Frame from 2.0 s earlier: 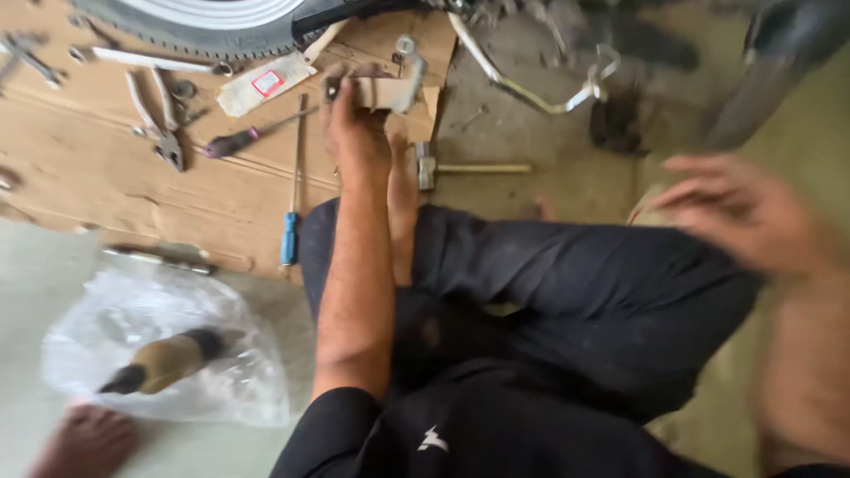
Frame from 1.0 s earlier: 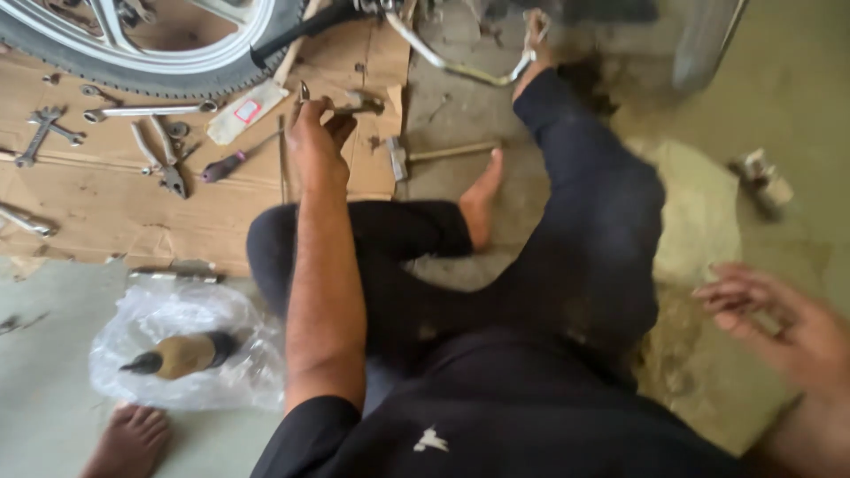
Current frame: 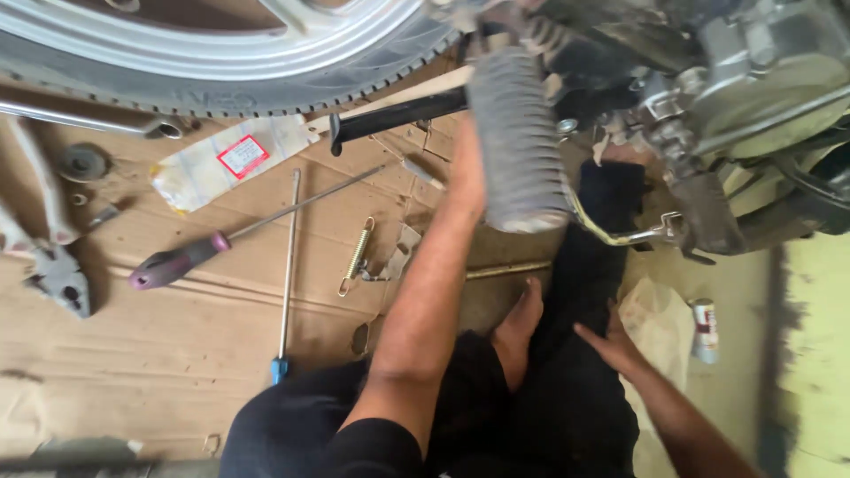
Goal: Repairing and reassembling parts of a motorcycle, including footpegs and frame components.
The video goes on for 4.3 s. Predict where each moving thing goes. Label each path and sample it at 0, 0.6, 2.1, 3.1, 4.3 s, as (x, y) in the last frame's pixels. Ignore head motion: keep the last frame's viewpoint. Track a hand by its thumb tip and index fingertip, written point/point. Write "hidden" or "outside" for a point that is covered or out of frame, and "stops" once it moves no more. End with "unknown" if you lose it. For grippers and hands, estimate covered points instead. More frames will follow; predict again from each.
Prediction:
flat bent metal bracket: (397, 256) (397, 256) (397, 256) (397, 256) (590, 147)
left hand: (527, 116)/(524, 104) (544, 106)/(538, 94) (565, 155)/(559, 118) (665, 173)/(600, 132) (606, 132)/(614, 126)
right hand: (576, 326)/(609, 295) (573, 311)/(619, 280) (652, 236)/(656, 226) (450, 260)/(436, 235) (662, 170)/(630, 149)

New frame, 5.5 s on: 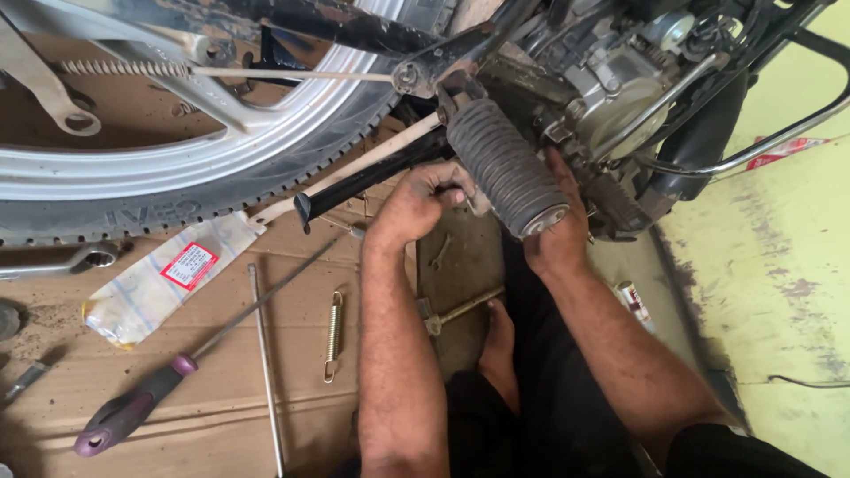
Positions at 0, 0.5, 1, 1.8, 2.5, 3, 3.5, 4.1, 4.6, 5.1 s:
flat bent metal bracket: (475, 199) (494, 181) (512, 163) (500, 149) (493, 154) (451, 165) (407, 176) (406, 175) (414, 177) (415, 178)
left hand: (462, 201)/(469, 196) (448, 174)/(453, 162) (463, 187)/(459, 168) (460, 191)/(453, 172) (458, 186)/(434, 170) (441, 182)/(405, 147) (432, 172)/(394, 150) (431, 173)/(388, 151) (438, 177)/(403, 146) (438, 182)/(407, 151)
right hand: (555, 177)/(547, 147) (547, 167)/(552, 150) (521, 169)/(529, 144) (524, 152)/(526, 141) (505, 152)/(504, 139) (494, 150)/(493, 145) (472, 176)/(461, 182) (456, 189)/(456, 192) (465, 193)/(460, 191) (475, 200)/(464, 213)

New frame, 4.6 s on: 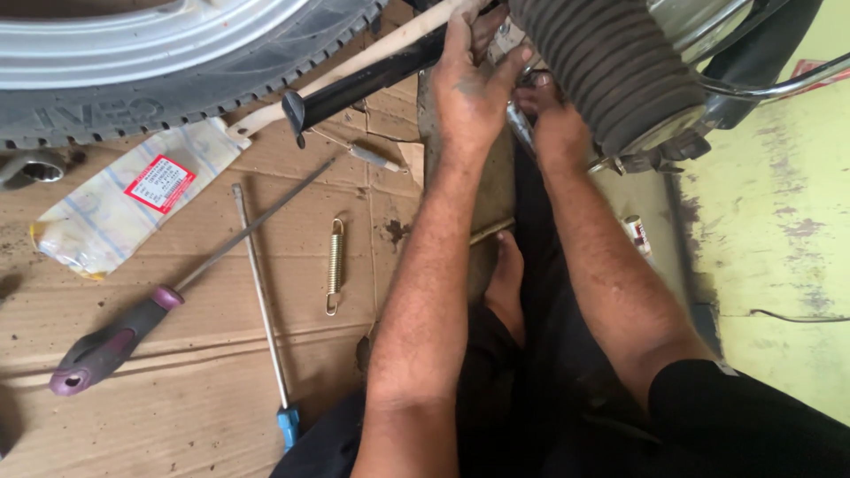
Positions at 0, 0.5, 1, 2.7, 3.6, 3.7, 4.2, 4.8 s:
flat bent metal bracket: (505, 40) (505, 41) hidden (528, 78) (523, 86) (516, 78) (505, 97) hidden
left hand: (523, 47)/outside (520, 54)/(489, 2) (517, 68)/(509, 17) (515, 81)/(497, 24) (507, 89)/(483, 40) (513, 90)/(487, 40) (485, 100)/(476, 52) (545, 138)/(556, 103)
right hand: (542, 76)/(535, 74) (548, 88)/(530, 104) (550, 96)/(556, 86) (544, 93)/(553, 92) (537, 112)/(552, 101) (518, 108)/(526, 105) (523, 117)/(533, 98) (446, 249)/(448, 238)

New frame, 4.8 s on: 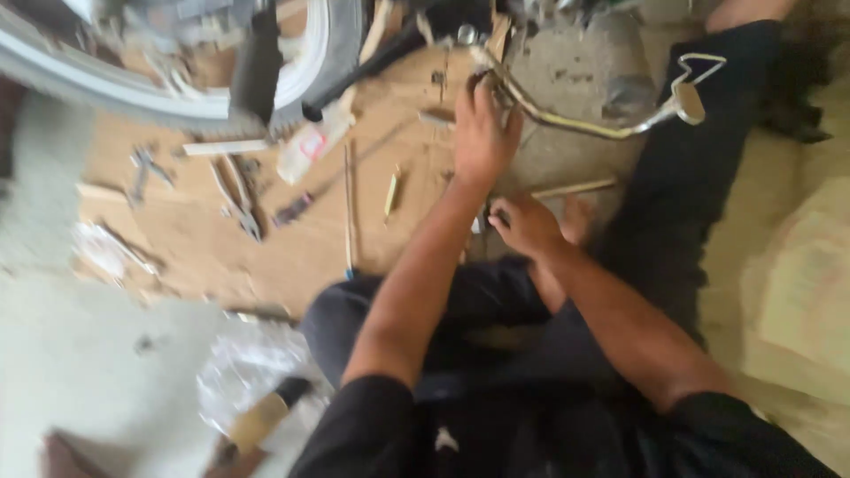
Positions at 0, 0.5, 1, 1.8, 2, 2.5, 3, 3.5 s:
left hand: (508, 106)/(493, 76) (467, 172)/(447, 150) (368, 171)/(367, 173) (183, 305)/(197, 292) (187, 304)/(187, 293) (339, 209)/(327, 202) (298, 211)/(296, 217) (311, 193)/(320, 194)
right hand: (491, 216)/(495, 207) (490, 213)/(496, 204) (573, 222)/(581, 213) (580, 229)/(583, 224) (581, 229)/(583, 223) (572, 227)/(575, 220) (569, 228)/(570, 223) (549, 226)/(554, 223)

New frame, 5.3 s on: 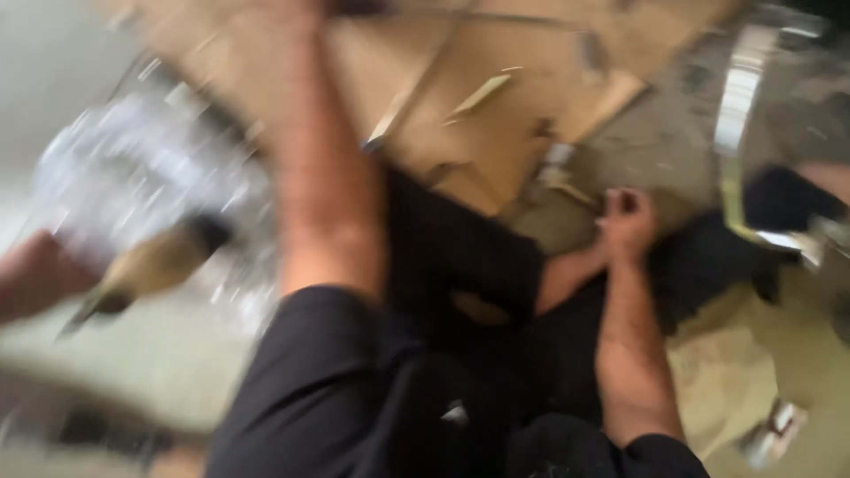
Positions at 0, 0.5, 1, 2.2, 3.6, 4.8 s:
chrome brake pedal lever: (732, 206) (732, 206) (687, 229) (729, 264) (715, 257) (692, 247)
left hand: (249, 32)/(218, 33) (226, 0)/outside (538, 112)/(546, 104) (566, 116)/(571, 115) (663, 99)/(676, 78) outside
right hand: (608, 200)/(615, 202) (618, 220)/(626, 221) (709, 254)/(686, 217) (709, 273)/(729, 241) (706, 265)/(713, 240) (682, 255)/(690, 235)

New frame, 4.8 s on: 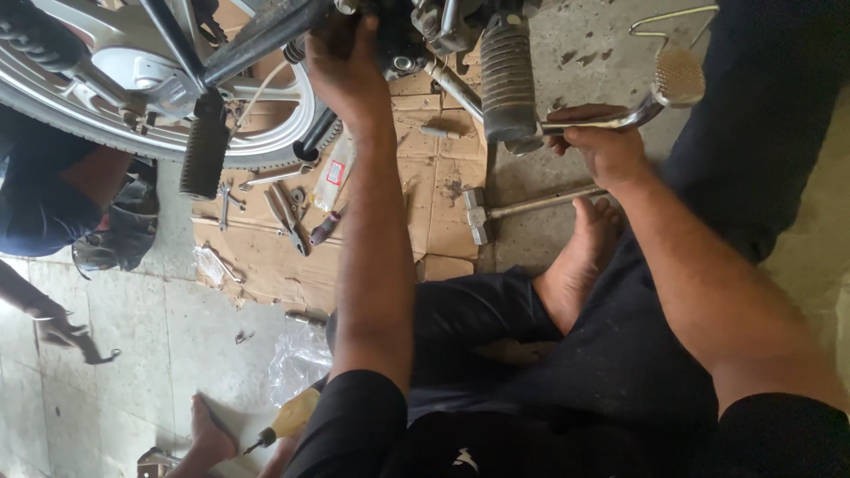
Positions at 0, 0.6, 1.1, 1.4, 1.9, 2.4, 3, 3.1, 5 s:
gold coil spring: (393, 220) (393, 220) (393, 220) (393, 220) (393, 220) (393, 220) (393, 220) (393, 220) (374, 179)
chrome brake pedal lever: (564, 126) (564, 125) (579, 121) (579, 121) (565, 128) (564, 148) (511, 143) stops
left hand: (371, 21)/(353, 21) (365, 28)/(348, 28) (377, 22)/(348, 21) (381, 23)/(357, 32) (366, 57)/(328, 58) unknown
right hand: (573, 135)/(557, 120) (579, 130)/(559, 116) (590, 123)/(578, 112) (593, 124)/(577, 110) (576, 130)/(576, 116) (574, 135)/(567, 129) (556, 159)/(556, 146) (550, 159)/(551, 144) unknown

